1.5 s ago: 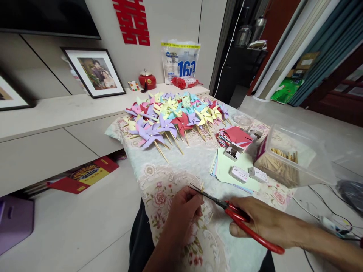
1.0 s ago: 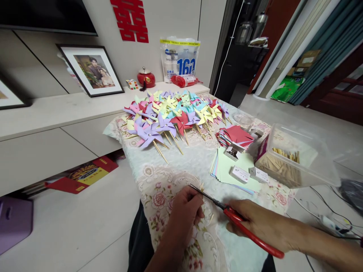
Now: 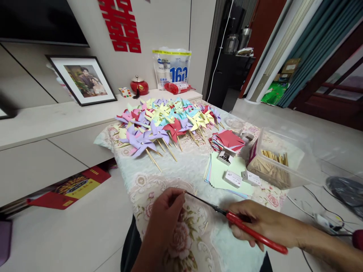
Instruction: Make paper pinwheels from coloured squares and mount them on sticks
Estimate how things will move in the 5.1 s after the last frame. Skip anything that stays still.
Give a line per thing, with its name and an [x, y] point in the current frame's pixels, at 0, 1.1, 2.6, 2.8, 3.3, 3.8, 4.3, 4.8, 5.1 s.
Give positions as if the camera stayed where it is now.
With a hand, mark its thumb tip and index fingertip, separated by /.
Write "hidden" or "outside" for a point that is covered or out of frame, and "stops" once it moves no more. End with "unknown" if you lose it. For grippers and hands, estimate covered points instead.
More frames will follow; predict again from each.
red-handled scissors: [228, 215] [161, 174] [160, 181] stops
left hand: [186, 195]/[186, 197] [187, 199]/[193, 198] [184, 195]/[185, 198] [183, 194]/[184, 198] [179, 199]/[183, 192] [185, 204]/[190, 199] [186, 207]/[189, 202] [185, 198]/[191, 194] [184, 199]/[189, 196]
right hand: [229, 233]/[242, 233] [176, 182]/[174, 176] [204, 175]/[203, 175] [201, 179]/[200, 179] [198, 189]/[197, 188] [201, 188]/[200, 193] [201, 195]/[199, 195] [206, 182]/[204, 186] [202, 187]/[200, 187]

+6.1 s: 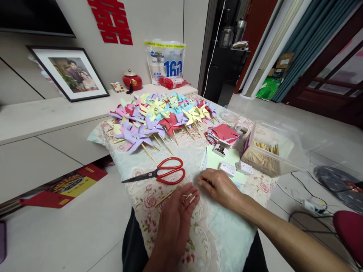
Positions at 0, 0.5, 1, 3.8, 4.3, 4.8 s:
left hand: [183, 189]/[190, 185] [186, 186]/[191, 183] [195, 189]/[197, 186] [206, 162]/[204, 156] [205, 163]/[205, 158] [205, 163]/[207, 156]
right hand: [200, 184]/[198, 188] [202, 184]/[201, 190] [208, 190]/[208, 194] [228, 108]/[228, 109] [225, 116]/[226, 116] unknown

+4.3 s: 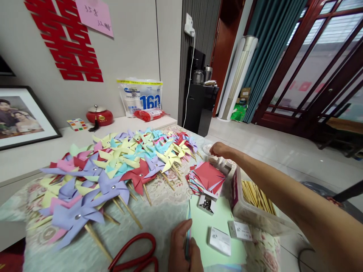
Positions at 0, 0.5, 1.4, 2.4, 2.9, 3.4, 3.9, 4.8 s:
red paper square: [209, 176] [209, 176] [209, 176] [209, 176] [206, 178] [209, 180] [209, 180] [215, 160]
left hand: [189, 236]/[190, 223] [189, 238]/[191, 224] [180, 250]/[190, 236] [184, 246]/[194, 238] [185, 246]/[196, 237] [185, 246]/[196, 238] [185, 245]/[195, 236] [181, 239]/[187, 230]

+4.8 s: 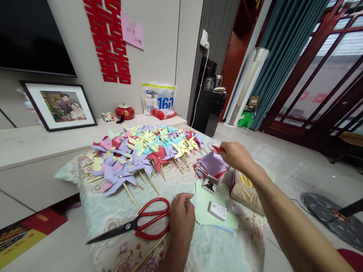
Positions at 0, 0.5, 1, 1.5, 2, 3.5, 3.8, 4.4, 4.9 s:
red paper square: [218, 150] [214, 162] [189, 199] [189, 200] [190, 199] [184, 235] [180, 233] [190, 248] [194, 229]
purple paper square: [213, 162] [213, 162] [213, 162] [200, 167] [202, 161] [213, 166] stops
left hand: [188, 203]/[193, 198] [192, 196]/[193, 195] [191, 194]/[186, 190] [191, 196]/[187, 192] [192, 196]/[188, 192] [170, 226]/[176, 219] [182, 228]/[179, 214] [186, 233]/[188, 225] [187, 233]/[183, 217]
right hand: [223, 152]/[222, 154] [223, 157]/[221, 158] [204, 194]/[197, 193] [201, 158]/[204, 157] [203, 152]/[204, 153] [199, 208]/[199, 211] [197, 212]/[199, 215] [201, 215]/[197, 219] [202, 215]/[200, 206]

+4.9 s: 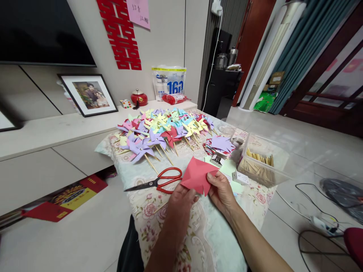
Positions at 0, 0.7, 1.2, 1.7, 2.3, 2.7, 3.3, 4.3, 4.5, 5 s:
red paper square: [199, 176] [188, 181] [189, 184] [190, 185] [193, 185] [195, 183] [194, 209] [194, 219] stops
left hand: [194, 186]/[192, 178] [190, 181]/[190, 176] [192, 182]/[192, 179] [192, 182]/[193, 176] [197, 182]/[197, 177] [195, 182]/[197, 179] [186, 209]/[181, 197] [186, 212]/[190, 208] [184, 215]/[189, 210] [179, 227]/[186, 216]
right hand: [207, 175]/[206, 171] [202, 185]/[199, 183] [199, 181]/[198, 182] [202, 182]/[203, 169] [204, 184]/[195, 184] [209, 179]/[206, 166] [200, 202]/[200, 179] [205, 210]/[195, 199] [206, 219]/[194, 212] [205, 242]/[198, 223]

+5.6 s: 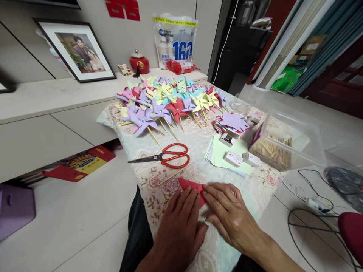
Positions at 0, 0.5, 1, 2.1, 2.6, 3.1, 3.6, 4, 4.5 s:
red paper square: [197, 193] [198, 194] [200, 194] [199, 197] [196, 197] [194, 198] [193, 187] [194, 185] [194, 190]
left hand: [204, 220]/[203, 199] [200, 214]/[200, 193] [199, 215]/[200, 194] [189, 218]/[194, 194] [193, 193]/[187, 180] [195, 190]/[188, 176] [193, 199]/[192, 182] [190, 196]/[196, 186] [187, 202]/[195, 195]
right hand: [208, 214]/[201, 194] [205, 210]/[198, 192] [213, 209]/[205, 195] [205, 191]/[202, 185] [199, 197]/[200, 199] [200, 201]/[193, 196] [202, 192]/[196, 185] [210, 188]/[197, 186] [205, 199]/[199, 200]

